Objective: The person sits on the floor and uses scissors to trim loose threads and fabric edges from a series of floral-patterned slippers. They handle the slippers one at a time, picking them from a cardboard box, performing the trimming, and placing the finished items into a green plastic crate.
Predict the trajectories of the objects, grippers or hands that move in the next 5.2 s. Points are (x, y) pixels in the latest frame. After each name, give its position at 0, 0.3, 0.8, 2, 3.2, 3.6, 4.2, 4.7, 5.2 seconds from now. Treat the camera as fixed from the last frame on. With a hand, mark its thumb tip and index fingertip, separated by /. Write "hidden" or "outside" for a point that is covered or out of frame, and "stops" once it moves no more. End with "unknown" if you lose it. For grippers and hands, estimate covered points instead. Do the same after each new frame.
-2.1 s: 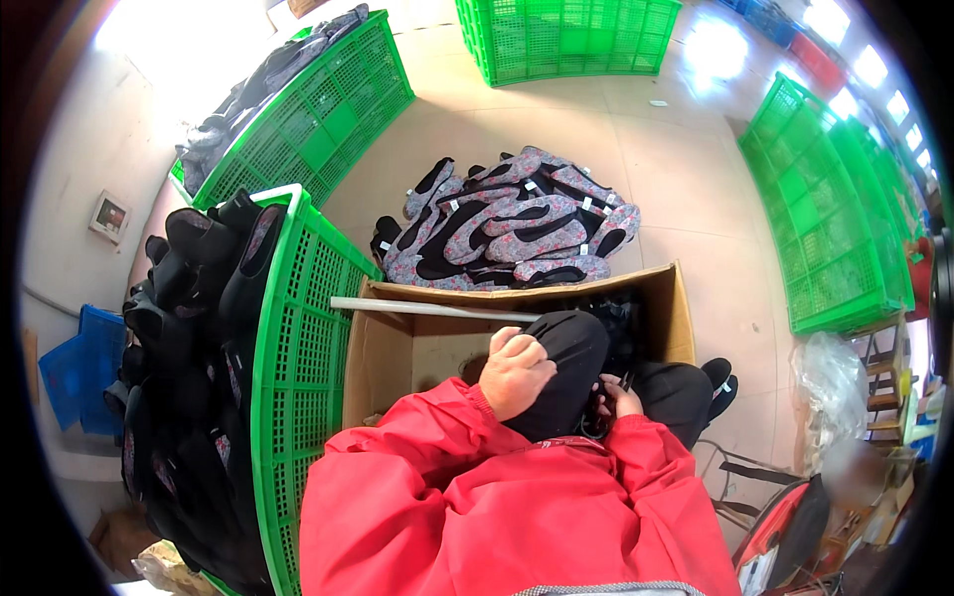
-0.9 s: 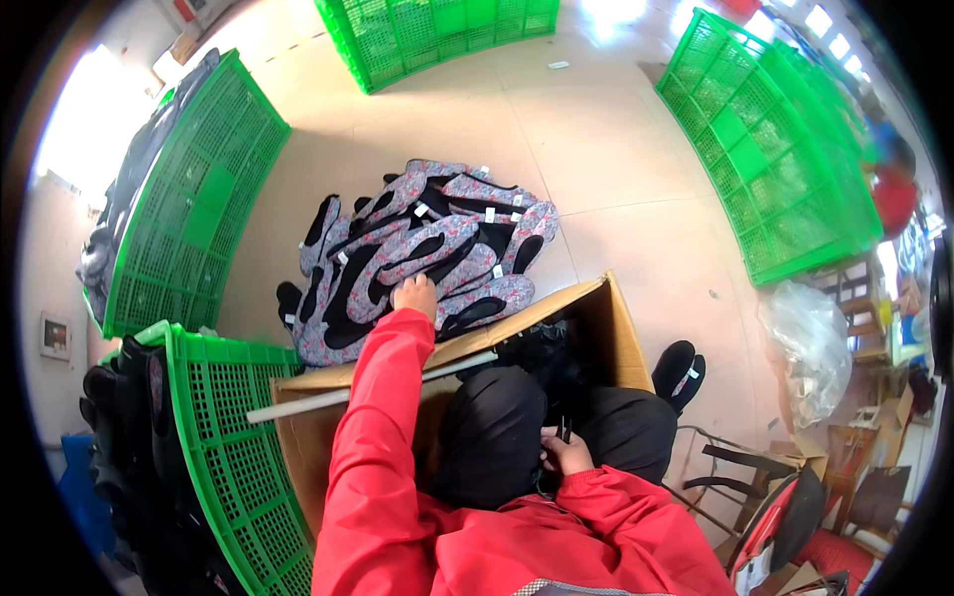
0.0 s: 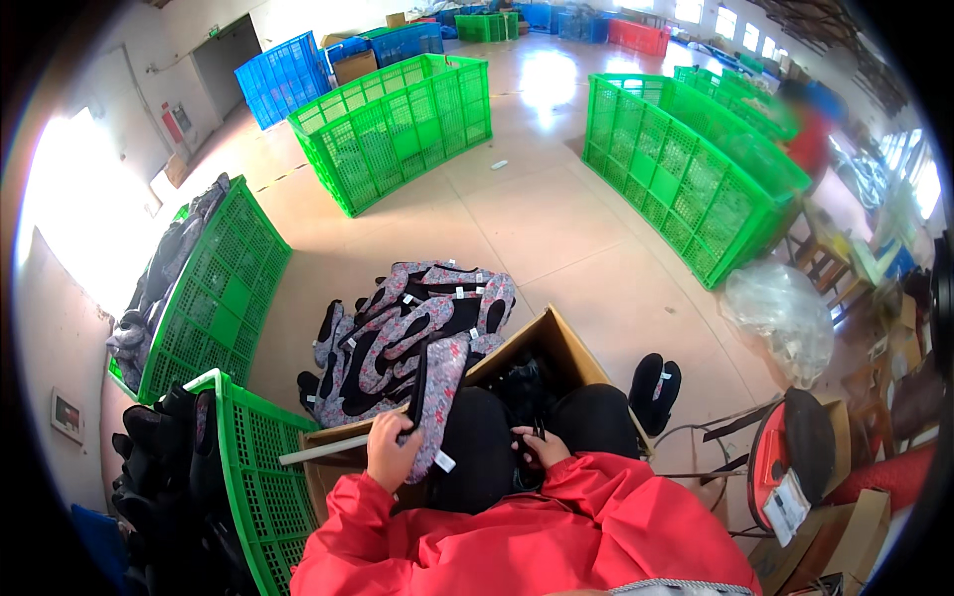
floral-lined black slipper: (434, 399) (464, 471) (479, 488) (483, 498) (472, 496) stops
small thread-snipping scissors: (538, 434) (549, 436) (543, 451) (540, 449) (578, 430) (523, 466) (513, 454) stops
left hand: (422, 436)/(410, 429) (450, 515)/(443, 512) (461, 537)/(459, 527) (506, 480)/(497, 469) (507, 442)/(506, 447) (504, 433)/(505, 438) (512, 434)/(513, 440) stops
right hand: (527, 435)/(515, 431) (534, 434)/(521, 427) (522, 461)/(513, 447) (518, 457)/(517, 456) (576, 427)/(550, 426) (524, 461)/(522, 466) (517, 454)/(519, 461) stops

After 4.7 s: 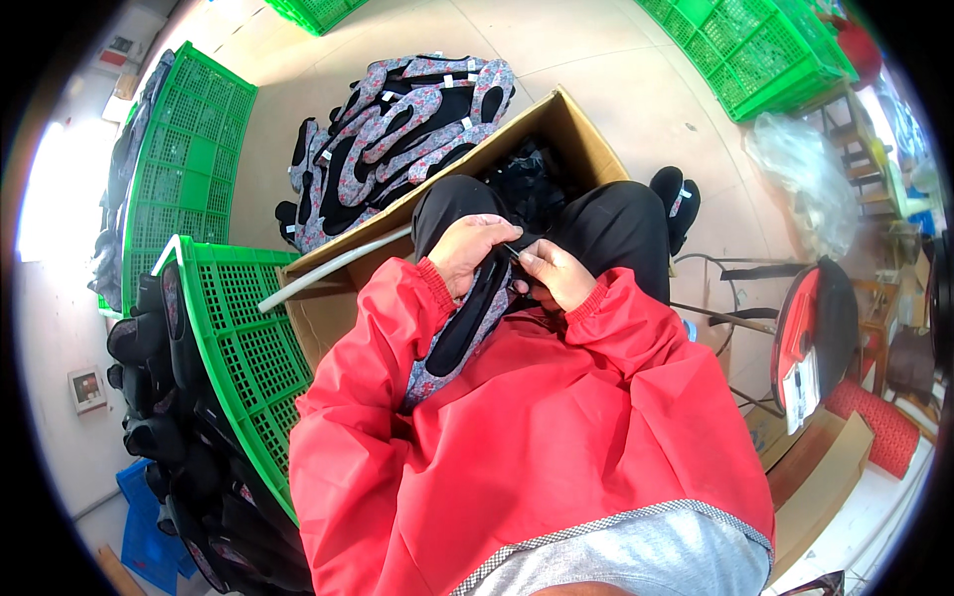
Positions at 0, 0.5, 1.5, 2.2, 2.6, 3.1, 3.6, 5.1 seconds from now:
small thread-snipping scissors: (517, 255) (519, 254) (521, 250) (510, 267) (498, 284) (494, 279) (497, 278) (505, 260)
left hand: (517, 231)/(517, 238) (519, 230)/(516, 237) (512, 225)/(515, 228) (457, 277)/(478, 261) (460, 272)/(475, 257) (466, 272)/(478, 258) (468, 271)/(477, 259) (471, 282)/(459, 249)
right hand: (521, 256)/(519, 262) (522, 256)/(522, 265) (528, 253)/(526, 261) (519, 270)/(512, 273) (499, 288)/(500, 283) (498, 287)/(501, 282) (501, 282)/(501, 282) (480, 284)/(495, 240)

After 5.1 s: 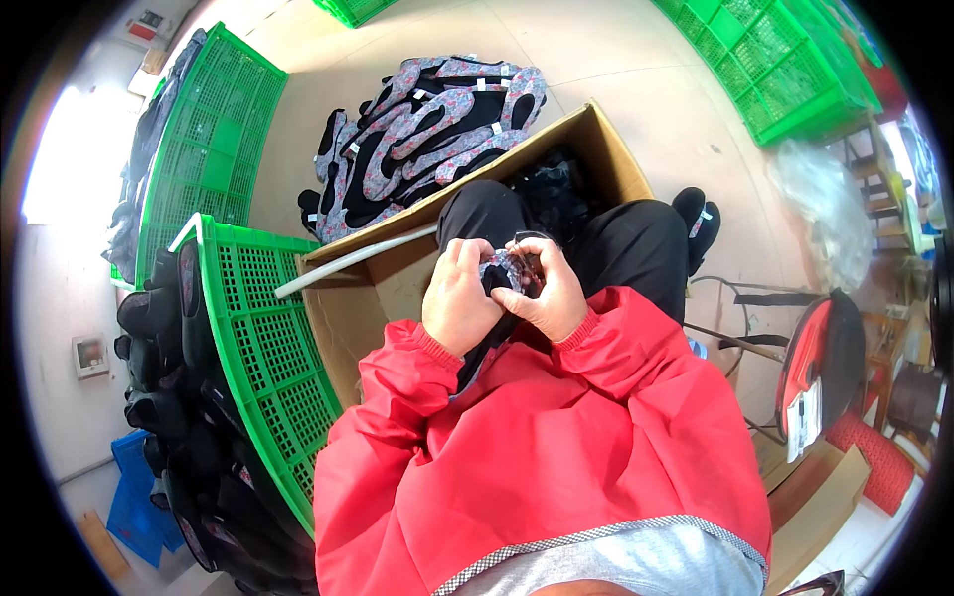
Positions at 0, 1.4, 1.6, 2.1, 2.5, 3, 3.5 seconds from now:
floral-lined black slipper: (493, 328) (490, 318) (498, 318) (503, 313) (504, 307) stops
small thread-snipping scissors: (529, 268) (540, 266) (540, 268) (542, 273) (541, 264) (526, 290) (520, 284)
left hand: (494, 287)/(485, 253) (492, 280)/(489, 278) (504, 292)/(500, 291) (492, 288)/(489, 288) (487, 288)/(482, 291) (494, 294)/(487, 297) (496, 296)/(489, 298)
right hand: (503, 290)/(521, 248) (521, 283)/(522, 267) (521, 283)/(521, 269) (522, 288)/(524, 259) (550, 267)/(536, 249) (537, 292)/(539, 289) (533, 284)/(538, 285)

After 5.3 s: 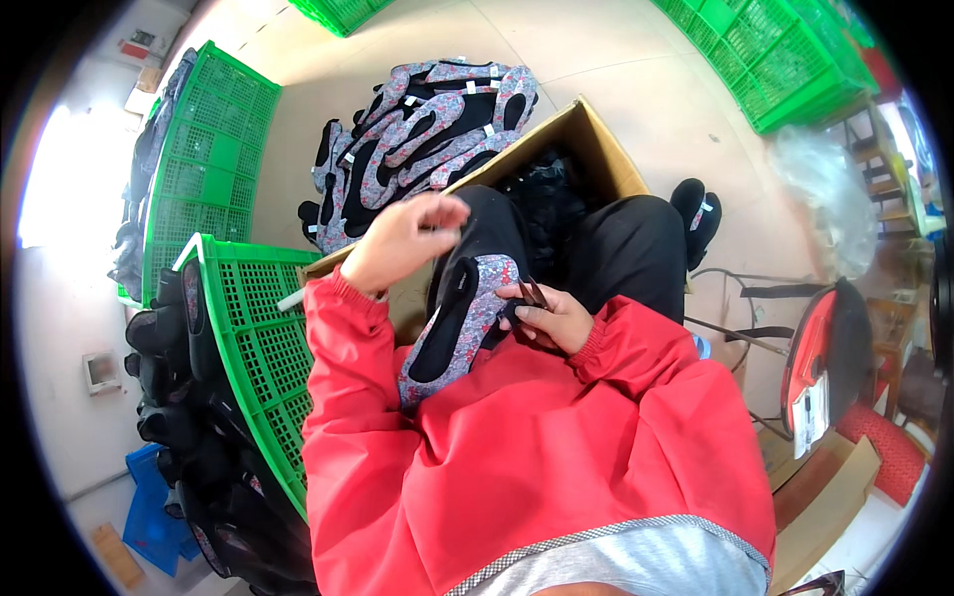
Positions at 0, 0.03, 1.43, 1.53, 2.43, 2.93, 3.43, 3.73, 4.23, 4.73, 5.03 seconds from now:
floral-lined black slipper: (459, 325) (456, 327) (505, 317) (501, 330) (490, 314) (459, 280) (472, 282) (477, 292) (481, 295) stops
small thread-snipping scissors: (532, 295) (531, 295) (557, 263) (548, 277) (504, 253) (516, 273) (522, 282) (523, 287) (527, 283) (505, 236) (507, 249)
left hand: (452, 235)/(464, 208) (445, 255)/(457, 229) (482, 285)/(498, 253) (480, 298)/(490, 276) (433, 303)/(481, 282) (419, 245)/(423, 218) (442, 237)/(445, 240) (452, 241)/(449, 236) (460, 255)/(448, 253) (466, 259)/(459, 252) (477, 262)/(470, 251)
right hand: (518, 311)/(499, 294) (518, 311)/(499, 293) (536, 278)/(539, 260) (539, 297)/(531, 280) (487, 280)/(476, 276) (493, 297)/(499, 288) (503, 292)/(519, 292) (508, 297)/(524, 294) (512, 297)/(518, 289) (488, 244)/(490, 237) (484, 258)/(491, 252)

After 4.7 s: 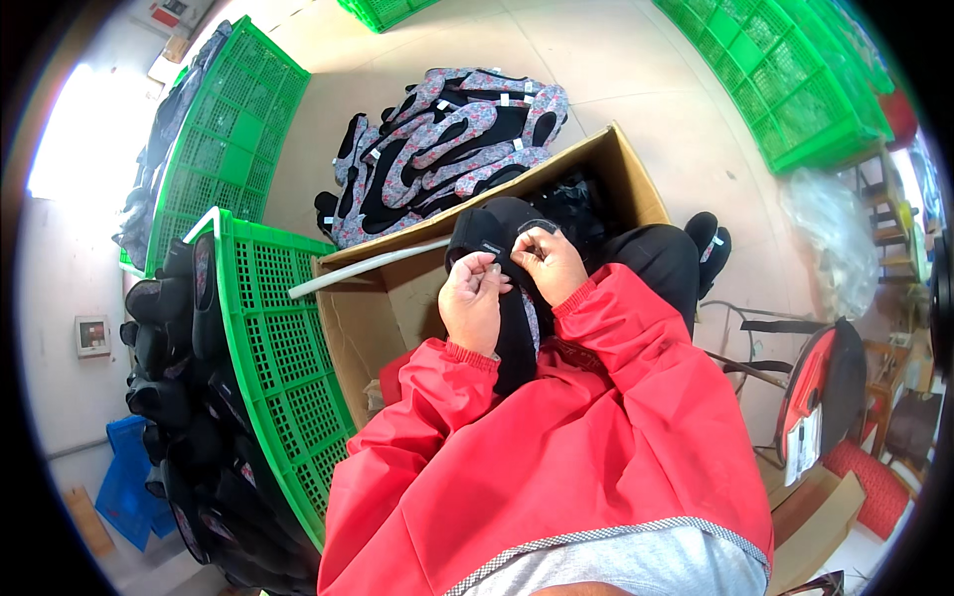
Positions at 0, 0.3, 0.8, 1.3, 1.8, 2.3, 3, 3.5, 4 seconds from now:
floral-lined black slipper: (508, 305) (512, 306) (511, 306) (513, 306) (513, 306) (515, 306) (515, 305) (517, 303) (518, 325)
small thread-snipping scissors: (537, 250) (539, 262) (534, 258) (530, 266) (524, 274) (522, 273) (522, 272) (519, 272) (547, 296)
left hand: (497, 268)/(491, 260) (508, 272)/(502, 260) (497, 270)/(494, 269) (494, 272)/(494, 270) (500, 277)/(498, 272) (504, 279)/(501, 277) (501, 279)/(499, 275) (503, 278)/(502, 274) (555, 232)/(553, 227)
right hand: (519, 256)/(522, 249) (515, 269)/(523, 264) (537, 250)/(534, 243) (528, 280)/(534, 265) (523, 284)/(528, 266) (518, 281)/(526, 267) (518, 282)/(525, 266) (519, 280)/(525, 267) (517, 307)/(532, 286)

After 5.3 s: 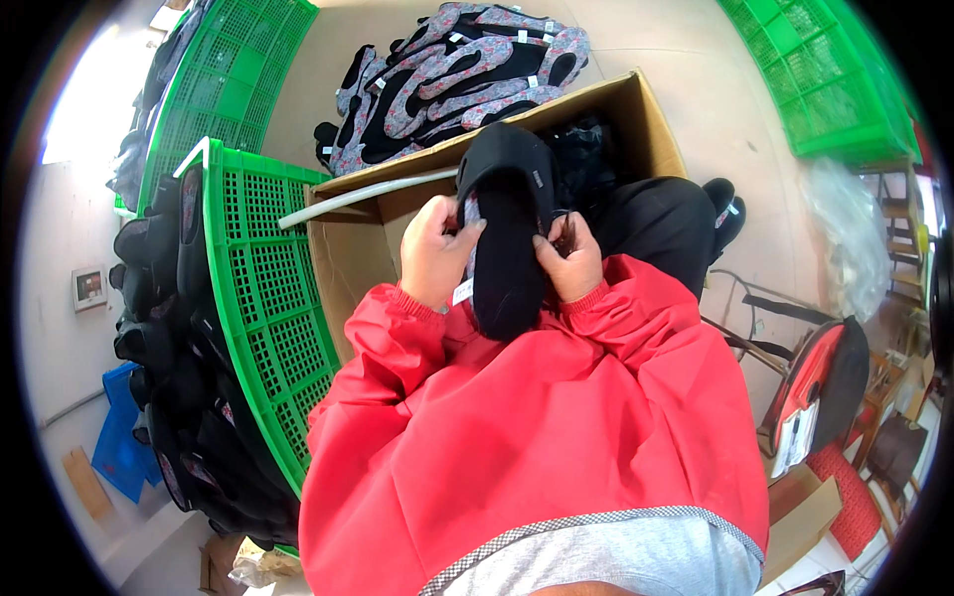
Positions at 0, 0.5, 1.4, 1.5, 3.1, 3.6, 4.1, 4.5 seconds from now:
floral-lined black slipper: (504, 238) (511, 238) (532, 290) (530, 291) (535, 294) (535, 293) (524, 292) (537, 297)
small thread-snipping scissors: (566, 235) (578, 228) (584, 221) (577, 223) (505, 238) (506, 237) (537, 244) (554, 248)
left hand: (477, 226)/(460, 224) (497, 330)/(476, 309) (488, 259)/(497, 238) (491, 247)/(494, 237) (489, 219)/(482, 213) (487, 220)/(481, 212) (459, 168)/(460, 171) (560, 130)/(562, 122)
right hand: (534, 240)/(553, 241) (543, 232)/(563, 233) (557, 228)/(554, 225) (548, 231)/(542, 231) (514, 241)/(526, 232) (515, 240)/(525, 232) (542, 249)/(539, 239) (543, 278)/(542, 247)

